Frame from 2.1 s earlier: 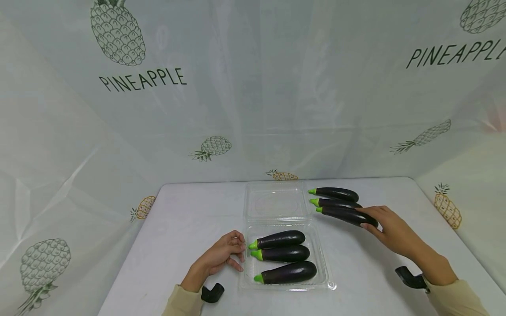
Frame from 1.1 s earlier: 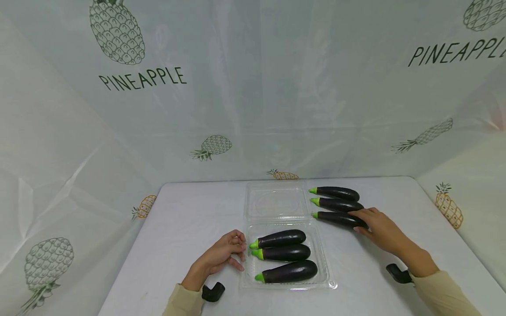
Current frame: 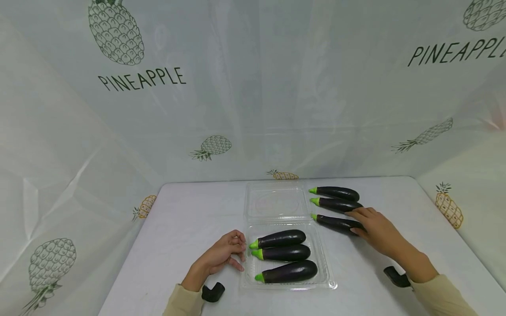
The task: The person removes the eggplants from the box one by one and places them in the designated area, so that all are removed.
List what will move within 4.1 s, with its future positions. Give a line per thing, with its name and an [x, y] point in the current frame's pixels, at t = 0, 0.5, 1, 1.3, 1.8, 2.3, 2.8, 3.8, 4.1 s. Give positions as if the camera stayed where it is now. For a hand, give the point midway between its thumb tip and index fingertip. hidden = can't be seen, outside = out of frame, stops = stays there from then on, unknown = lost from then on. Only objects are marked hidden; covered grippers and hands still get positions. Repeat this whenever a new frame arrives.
dark purple eggplant with green stem: [289, 273] [289, 273] [289, 273] [289, 273] [287, 273] [287, 273] [288, 274] [292, 260] [300, 251]
right hand: [353, 225] [336, 228] [312, 248] [304, 265] [302, 277] [302, 279] [304, 279] [312, 262] [321, 253]

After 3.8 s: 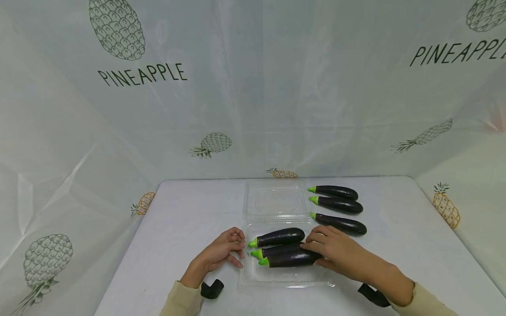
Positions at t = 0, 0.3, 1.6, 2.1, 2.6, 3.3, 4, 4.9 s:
dark purple eggplant with green stem: [291, 258] [299, 250] [344, 229] [352, 229] [353, 231] [346, 238] [344, 233] [341, 232]
right hand: [311, 260] [320, 252] [367, 236] [375, 239] [374, 240] [366, 246] [362, 240] [352, 240]

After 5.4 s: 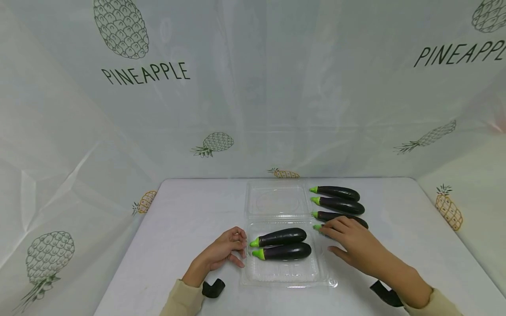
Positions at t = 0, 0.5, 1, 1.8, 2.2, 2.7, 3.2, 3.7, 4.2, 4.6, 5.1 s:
dark purple eggplant with green stem: [283, 252] [283, 252] [282, 252] [283, 258] [285, 263] [287, 257] [299, 245] [321, 236] [343, 233] [357, 234] [367, 240]
right hand: [327, 244] [306, 252] [296, 258] [296, 262] [298, 267] [302, 259] [316, 248] [338, 242] [360, 240] [374, 243] [384, 250]

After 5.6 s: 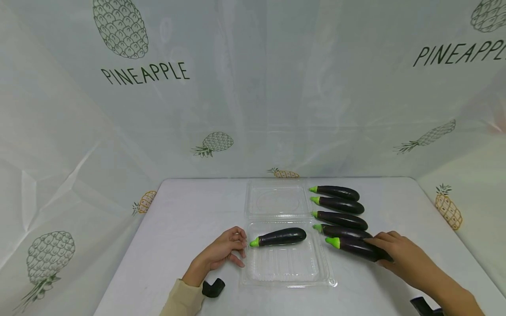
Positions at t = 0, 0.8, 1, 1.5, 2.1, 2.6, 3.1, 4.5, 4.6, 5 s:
dark purple eggplant with green stem: [359, 248] [347, 251] [345, 249] [344, 244] stops
right hand: [377, 258] [364, 259] [363, 256] [362, 250] [361, 250] [348, 243] [327, 241] [294, 246] stops

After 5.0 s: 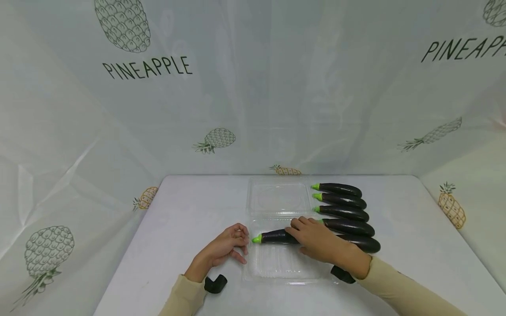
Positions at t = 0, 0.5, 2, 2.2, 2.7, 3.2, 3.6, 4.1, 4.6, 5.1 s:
dark purple eggplant with green stem: [282, 236] [282, 244] [309, 234] [319, 234] [347, 236] [369, 243] [373, 249] [360, 260] [355, 257] [354, 256]
right hand: [296, 243] [297, 250] [331, 241] [340, 241] [361, 244] [389, 251] [394, 260] [381, 268] [375, 268] [373, 264]

